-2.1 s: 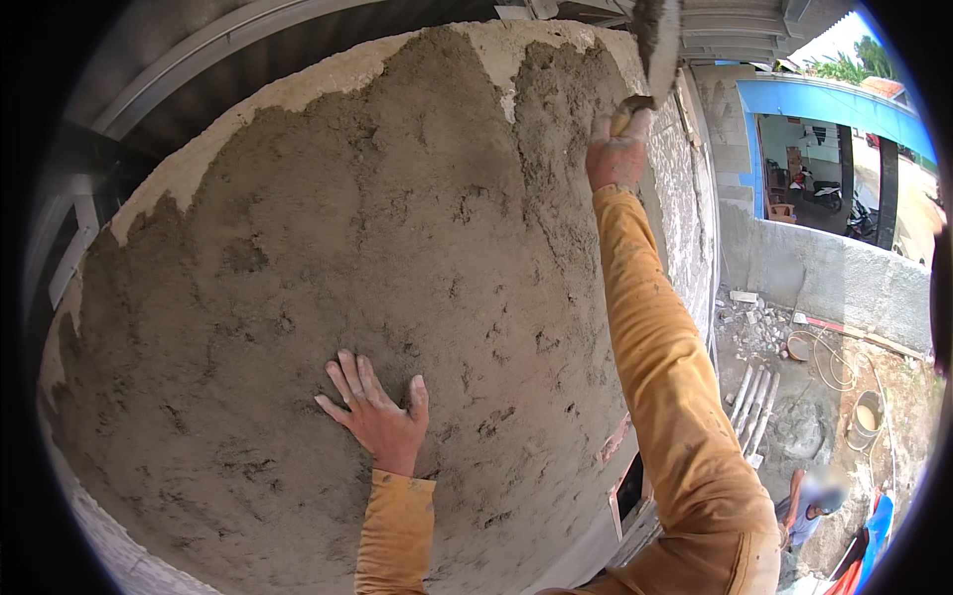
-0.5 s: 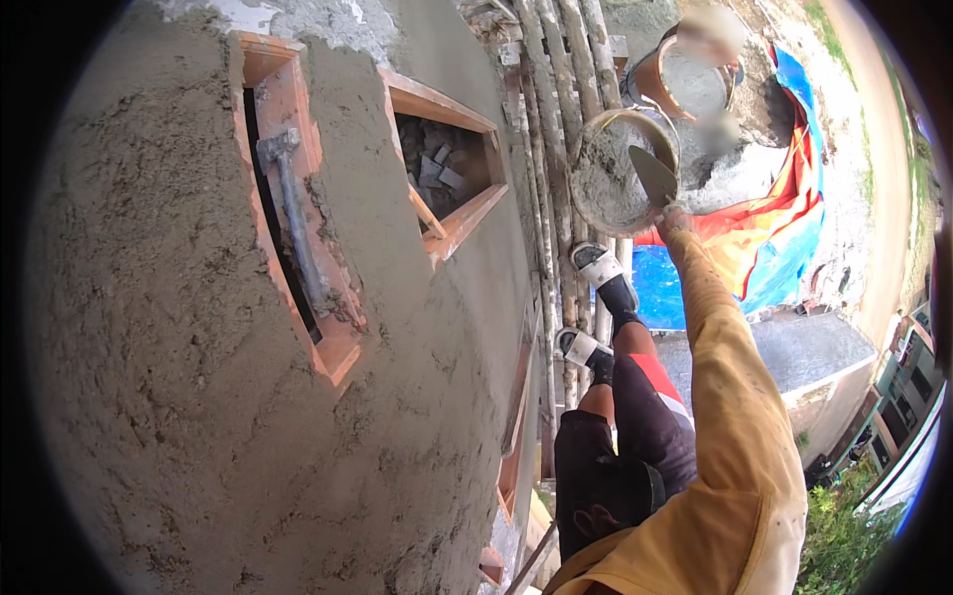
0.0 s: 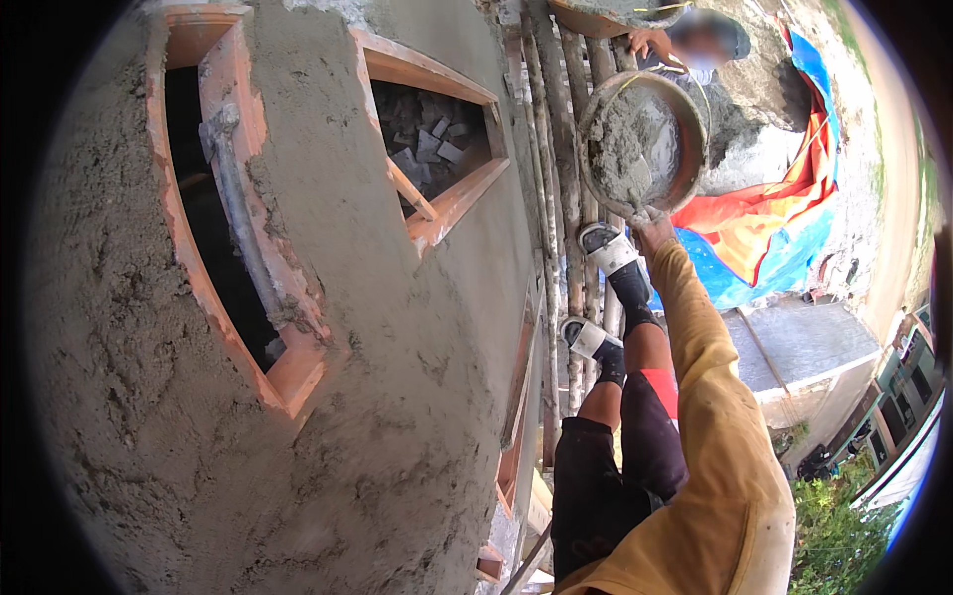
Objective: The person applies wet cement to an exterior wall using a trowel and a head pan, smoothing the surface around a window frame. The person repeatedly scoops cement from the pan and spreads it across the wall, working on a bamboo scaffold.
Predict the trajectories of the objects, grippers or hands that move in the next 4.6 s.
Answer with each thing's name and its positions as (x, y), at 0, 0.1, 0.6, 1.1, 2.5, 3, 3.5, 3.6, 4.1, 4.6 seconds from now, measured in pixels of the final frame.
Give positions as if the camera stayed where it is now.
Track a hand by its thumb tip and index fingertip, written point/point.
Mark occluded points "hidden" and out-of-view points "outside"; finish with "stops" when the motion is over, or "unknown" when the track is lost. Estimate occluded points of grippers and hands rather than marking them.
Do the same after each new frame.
metal trowel with wooden handle: (637, 181) (639, 196) (616, 285) hidden (720, 208) (638, 156) (667, 205) (687, 221) hidden outside
right hand: (627, 222)/(625, 212) (636, 233)/(635, 223) (629, 397)/(616, 375) unknown

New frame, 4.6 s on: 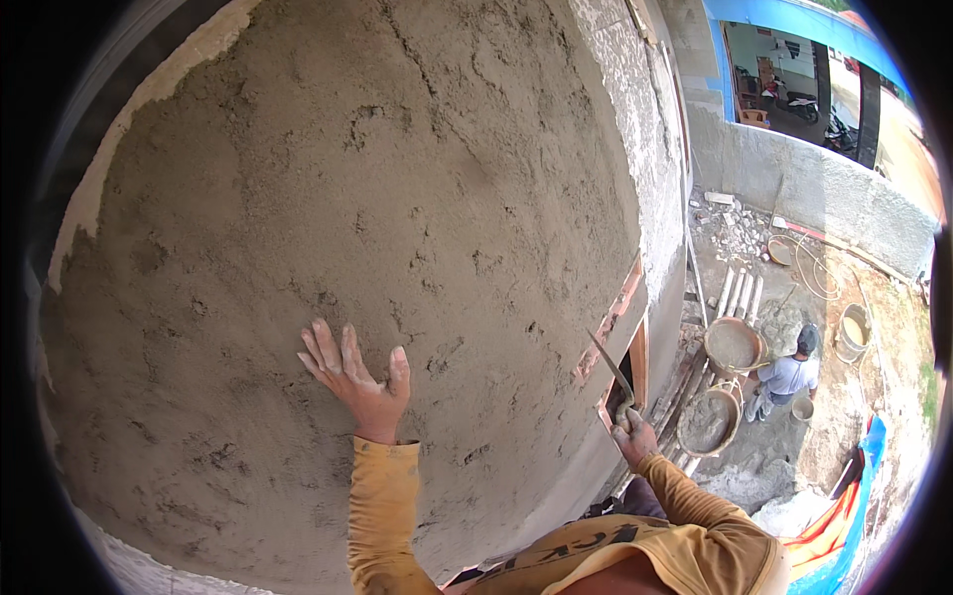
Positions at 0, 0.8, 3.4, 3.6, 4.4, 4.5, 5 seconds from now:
metal trowel with wooden handle: (614, 372) (710, 432) hidden hidden (697, 432) stops
long wooden screed board: hidden hidden outside outside (456, 456) (460, 472) (530, 433)
left hand: (394, 349)/(344, 323) (355, 354)/(297, 336) outside outside (387, 487)/(371, 452) (354, 477)/(356, 444) (364, 525)/(368, 519)
right hand: (614, 429)/(624, 414) (699, 444)/(700, 445) unknown

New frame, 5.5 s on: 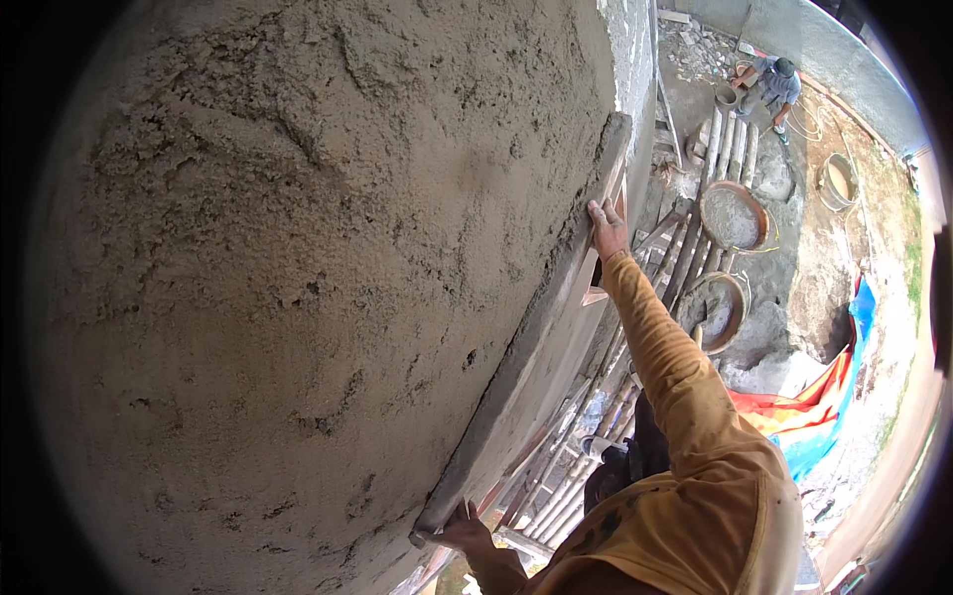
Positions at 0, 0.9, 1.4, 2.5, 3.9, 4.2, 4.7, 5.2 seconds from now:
long wooden screed board: (533, 339) (543, 304) (518, 372) (570, 255) (530, 259) (506, 287) (453, 311) (461, 294)
left hand: (417, 534)/(434, 504) (434, 510)/(457, 477) (409, 552)/(419, 528) (442, 498)/(458, 469) (402, 528)/(416, 500) (390, 540)/(401, 513) (361, 575)/(372, 536) (403, 519)/(357, 562)
right hand: (590, 203)/(606, 200) (601, 122)/(608, 116) (567, 267)/(566, 269) (615, 108)/(611, 121) (617, 21)/(614, 48) (606, 35)/(604, 64) outside/(597, 24) outside/(604, 20)

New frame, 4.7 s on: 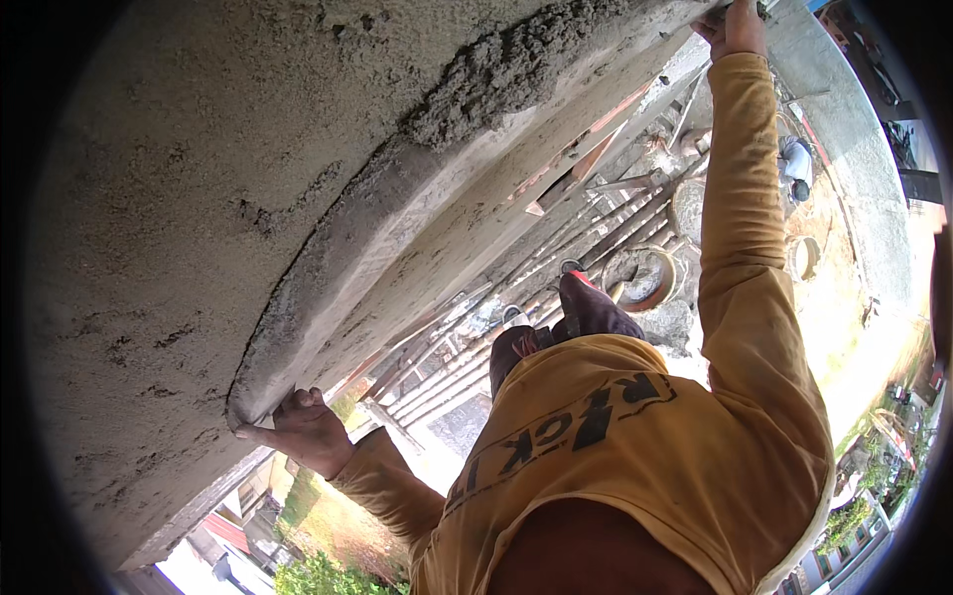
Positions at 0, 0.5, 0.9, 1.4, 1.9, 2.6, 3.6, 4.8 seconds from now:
long wooden screed board: (447, 149) (460, 137) (466, 144) (446, 126) (422, 48) outside (111, 117) hidden
left hand: (243, 432)/(259, 385) (297, 371)/(242, 416) (277, 397)/(232, 427) (269, 385)/(221, 421) (263, 363)/(193, 400) (221, 377)/(149, 420) (197, 447)/(148, 480) unknown
right hand: outside outside/(711, 1) (684, 3)/(674, 9) outside unknown

